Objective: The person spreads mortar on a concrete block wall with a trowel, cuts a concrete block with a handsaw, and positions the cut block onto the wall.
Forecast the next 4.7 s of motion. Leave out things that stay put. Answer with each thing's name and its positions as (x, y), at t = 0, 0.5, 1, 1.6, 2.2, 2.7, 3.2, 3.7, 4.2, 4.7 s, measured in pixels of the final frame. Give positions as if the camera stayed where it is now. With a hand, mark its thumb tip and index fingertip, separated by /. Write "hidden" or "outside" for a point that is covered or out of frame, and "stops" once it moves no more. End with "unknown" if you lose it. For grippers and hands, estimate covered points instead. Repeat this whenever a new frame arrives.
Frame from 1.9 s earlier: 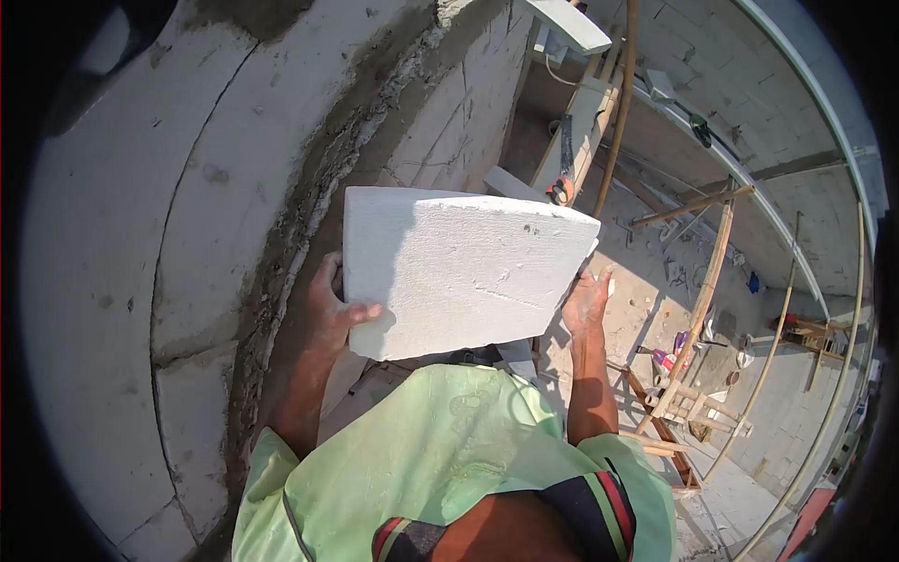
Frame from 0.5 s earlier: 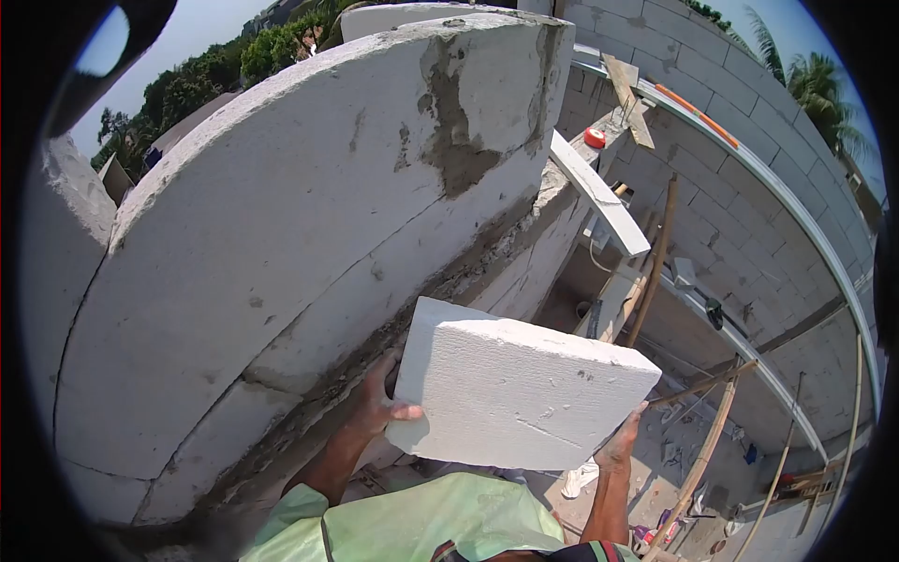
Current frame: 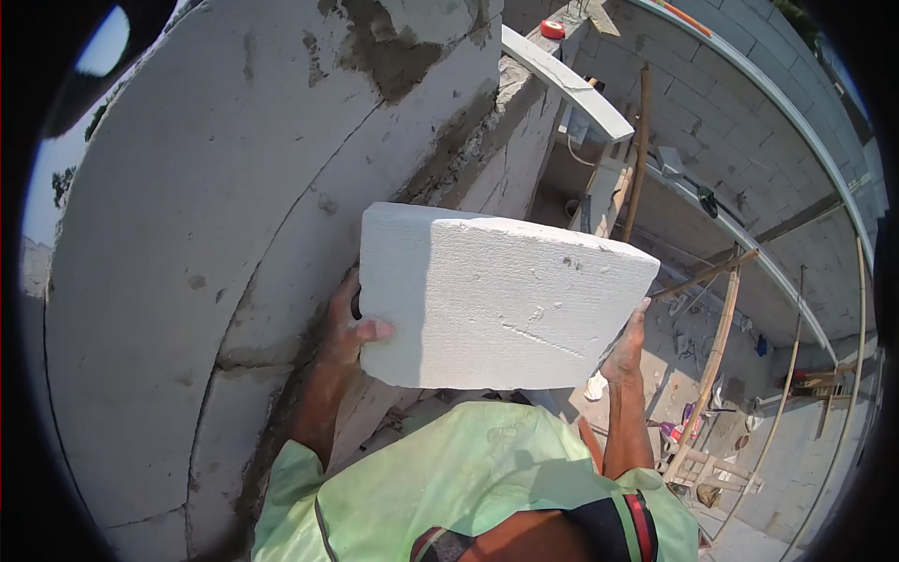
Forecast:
white concrete block: (499, 298) (498, 307) (506, 309) (515, 301) (550, 234) (550, 221) (603, 203) (631, 131) hidden hidden
left hand: (387, 332)/(388, 272) (399, 311)/(403, 275) (414, 320)/(410, 273) (417, 318)/(406, 264) (393, 276)/(418, 237) (361, 276)/(410, 257) (330, 282)/(397, 226) (334, 416)/(283, 195) unknown
right hand: (645, 302)/(614, 280) (627, 298)/(598, 289) (626, 310)/(602, 297) (643, 299)/(611, 286) (740, 262)/(691, 210) (768, 247)/(732, 163) (844, 286)/(797, 160) unknown

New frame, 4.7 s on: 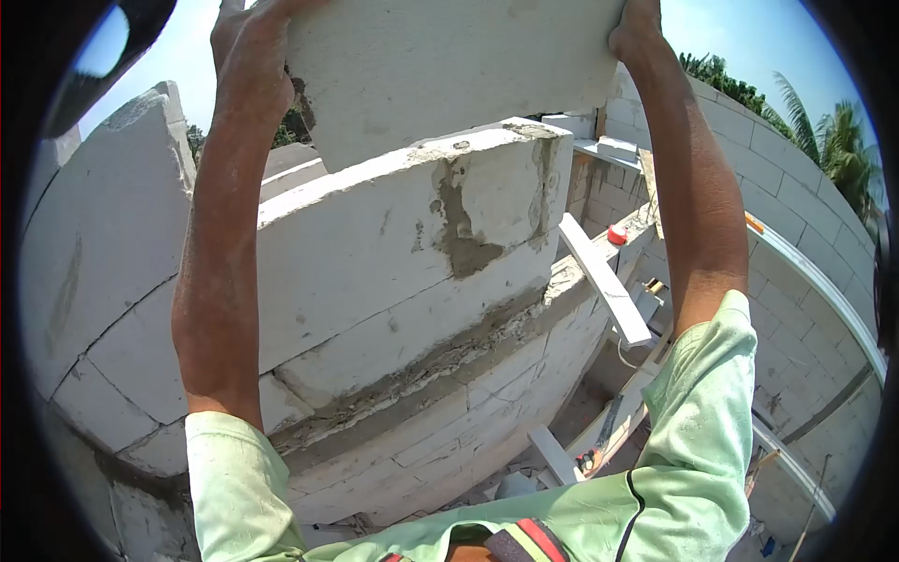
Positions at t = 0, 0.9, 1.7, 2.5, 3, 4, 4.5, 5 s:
white concrete block: (452, 59) (460, 86) (451, 79) (465, 85) (474, 86) hidden hidden hidden
left hand: (280, 22)/(294, 13) (396, 30)/(355, 20) (413, 68)/(363, 55) (416, 180)/(370, 124) (426, 169)/(370, 119) unknown
right hand: outside (588, 16)/(562, 26) (570, 85)/(558, 87) (573, 96)/(543, 105) (581, 104)/(548, 109) unknown

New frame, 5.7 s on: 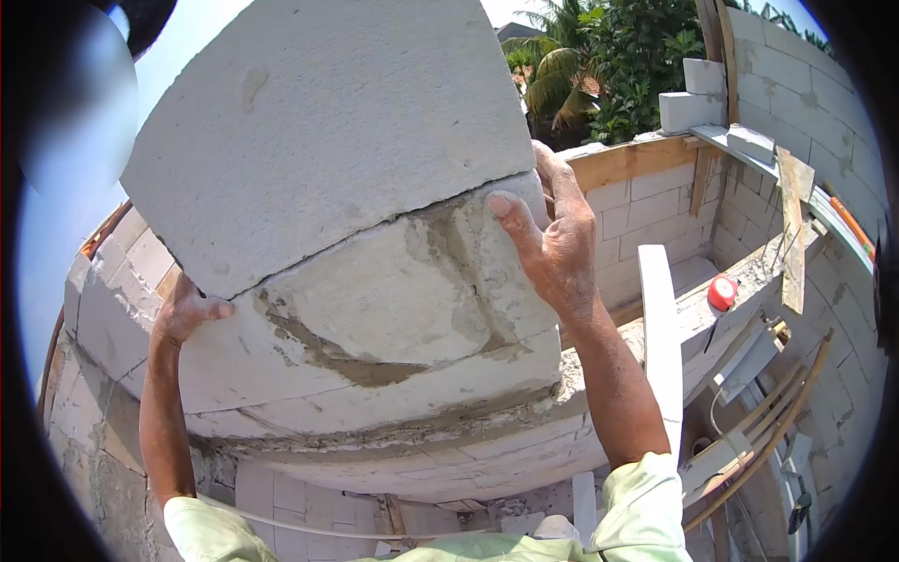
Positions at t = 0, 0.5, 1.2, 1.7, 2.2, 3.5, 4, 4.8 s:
white concrete block: (334, 124) (338, 116) (311, 132) (302, 143) (302, 139) (300, 140) (298, 141) (309, 136)
left hand: (227, 319)/(210, 246) (221, 320)/(217, 258) (229, 319)/(223, 257) (231, 316)/(223, 265) (230, 313)/(220, 267) (233, 311)/(221, 264) (234, 314)/(221, 264) (231, 314)/(226, 260)
right hand: (493, 204)/(530, 148) (496, 206)/(535, 132) (500, 189)/(516, 125) (497, 88)/(496, 42) (458, 70)/(474, 59) (451, 99)/(475, 68) (450, 95)/(475, 66) (568, 61)/(483, 84)

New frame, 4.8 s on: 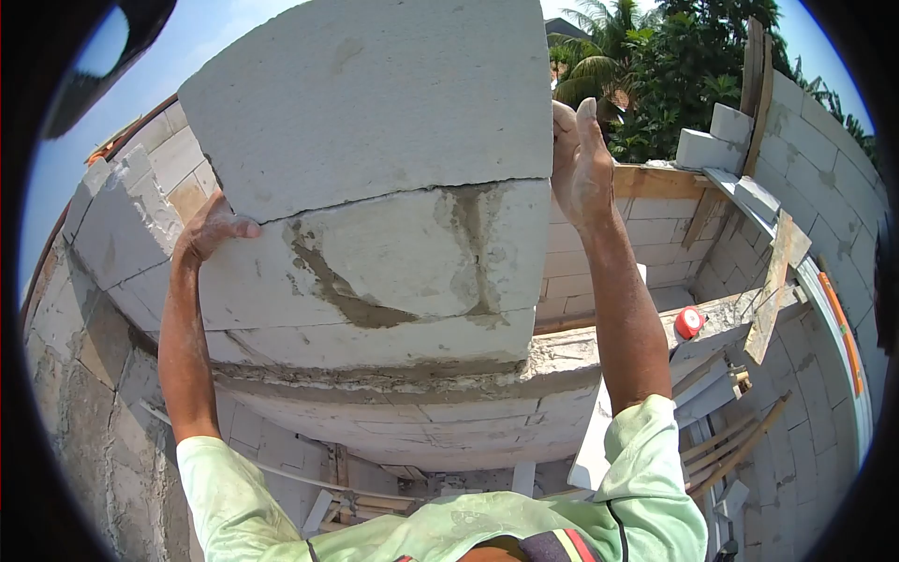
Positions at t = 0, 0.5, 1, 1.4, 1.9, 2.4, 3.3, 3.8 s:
white concrete block: (372, 101) (400, 91) (365, 98) (356, 101) (363, 115) (365, 112) (292, 81) (253, 83)
right hand: (600, 102)/(526, 97) (578, 141)/(540, 120) (564, 142)/(546, 101) (516, 135)/(535, 95) (509, 123)/(523, 92) (504, 119)/(523, 89) (419, 9)/outside outside

